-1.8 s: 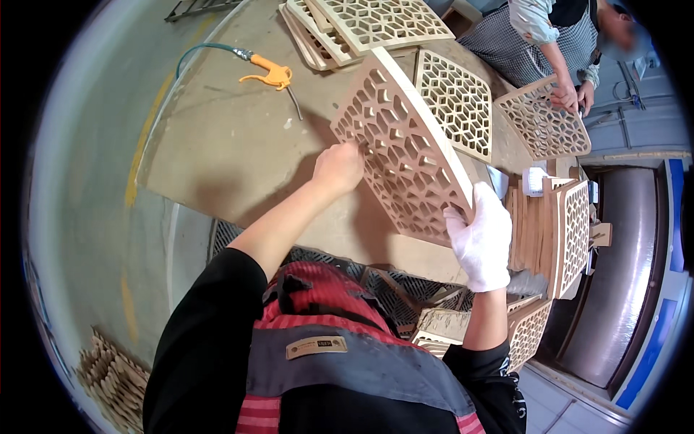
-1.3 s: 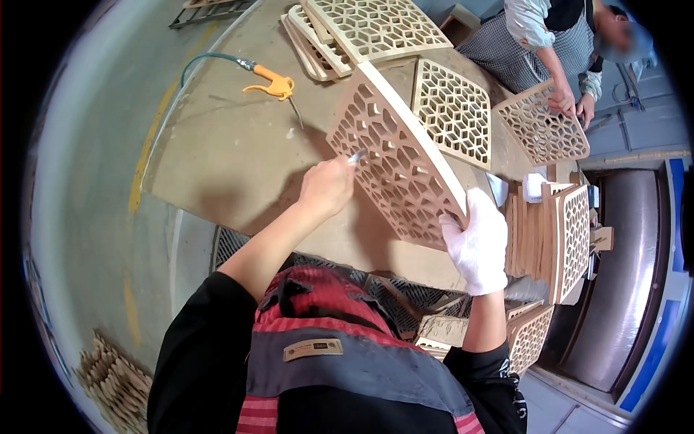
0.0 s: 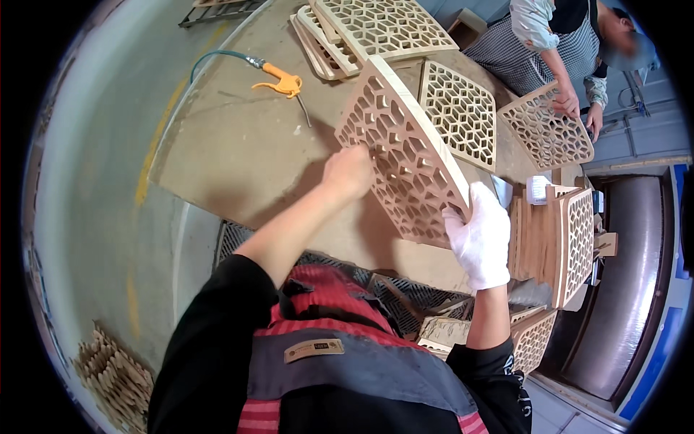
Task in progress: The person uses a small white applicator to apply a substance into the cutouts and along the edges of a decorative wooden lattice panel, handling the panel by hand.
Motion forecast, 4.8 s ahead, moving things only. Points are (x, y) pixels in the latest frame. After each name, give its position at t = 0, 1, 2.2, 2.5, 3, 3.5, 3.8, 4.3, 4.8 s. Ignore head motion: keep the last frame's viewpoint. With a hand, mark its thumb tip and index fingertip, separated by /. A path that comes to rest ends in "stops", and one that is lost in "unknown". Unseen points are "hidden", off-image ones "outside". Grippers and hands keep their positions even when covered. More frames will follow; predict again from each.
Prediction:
wooden lattice panel: (404, 161) (404, 159) (406, 153) (405, 153) (396, 153) (441, 181) (442, 174) (436, 183) (436, 182)
small white applicator: hidden hidden hidden hidden (345, 140) (337, 173) (365, 173) (366, 175) (383, 152)
left hand: (365, 162)/(359, 161) (364, 141)/(359, 149) (358, 136)/(351, 139) (358, 137)/(354, 139) (331, 147)/(330, 147) (331, 180)/(324, 185) (360, 180)/(350, 189) (363, 181)/(355, 188) (384, 154)/(379, 167)
right hand: (450, 212)/(466, 202) (449, 210)/(464, 200) (454, 206)/(467, 195) (452, 206)/(467, 196) (451, 203)/(467, 194) (494, 217)/(501, 179) (460, 148)/(468, 114) (461, 147)/(467, 127) (452, 152)/(462, 135)

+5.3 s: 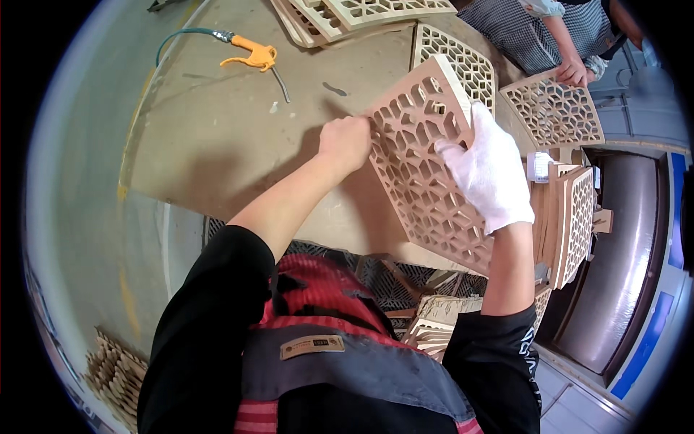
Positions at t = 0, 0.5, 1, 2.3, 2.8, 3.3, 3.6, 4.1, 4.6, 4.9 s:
small white applicator: hidden hidden hidden (364, 162) hidden hidden hidden (381, 154) (363, 171) (353, 182)
left hand: (362, 128)/(360, 129) (359, 131)/(358, 125) (372, 128)/(369, 129) (355, 176)/(354, 179) (383, 159)/(380, 158) (386, 155)/(384, 155) (381, 168)/(383, 164) (369, 167)/(370, 166) (378, 157)/(376, 154) (375, 159)/(378, 159)

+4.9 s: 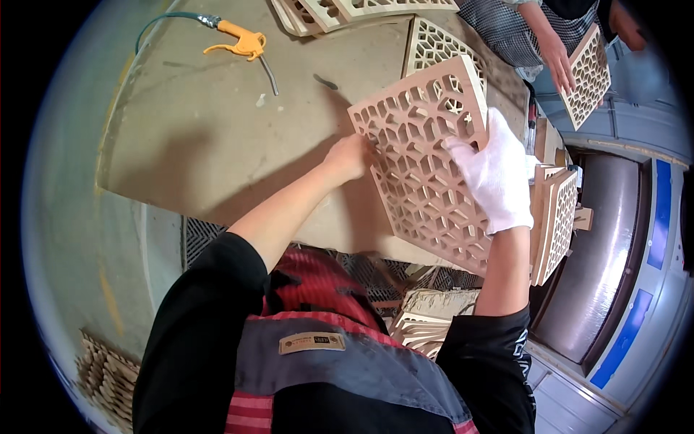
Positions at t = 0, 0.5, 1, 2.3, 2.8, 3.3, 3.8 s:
wooden lattice panel: (427, 164) (432, 161) (471, 184) (417, 188) (411, 165) (421, 137) (430, 145)
small white applicator: (343, 174) (325, 192) (321, 182) (335, 160) (329, 136) (312, 159) (307, 174)
left hand: (366, 152)/(369, 151) (324, 203)/(318, 216) (318, 190)/(312, 205) (340, 166)/(321, 172) (330, 142)/(312, 151) (309, 170)/(293, 179) (306, 183)/(291, 190)
right hand: (458, 136)/(474, 125) (486, 139)/(488, 121) (519, 209)/(532, 192) (473, 226)/(486, 199) (457, 210)/(473, 190) (464, 185)/(480, 164) (468, 194)/(484, 172)

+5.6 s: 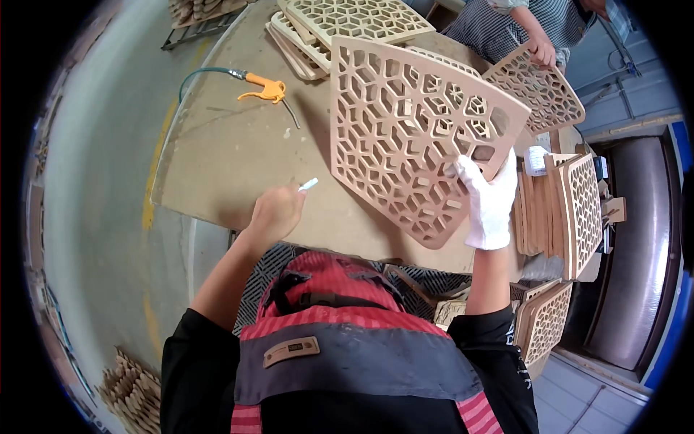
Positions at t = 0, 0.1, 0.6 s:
wooden lattice panel: (415, 137) (409, 137) (400, 141)
left hand: (303, 191)/(296, 199) (304, 195)/(297, 203) (311, 204)/(303, 211)
right hand: (463, 159)/(482, 133) (465, 172)/(480, 148) (458, 186)/(473, 162)

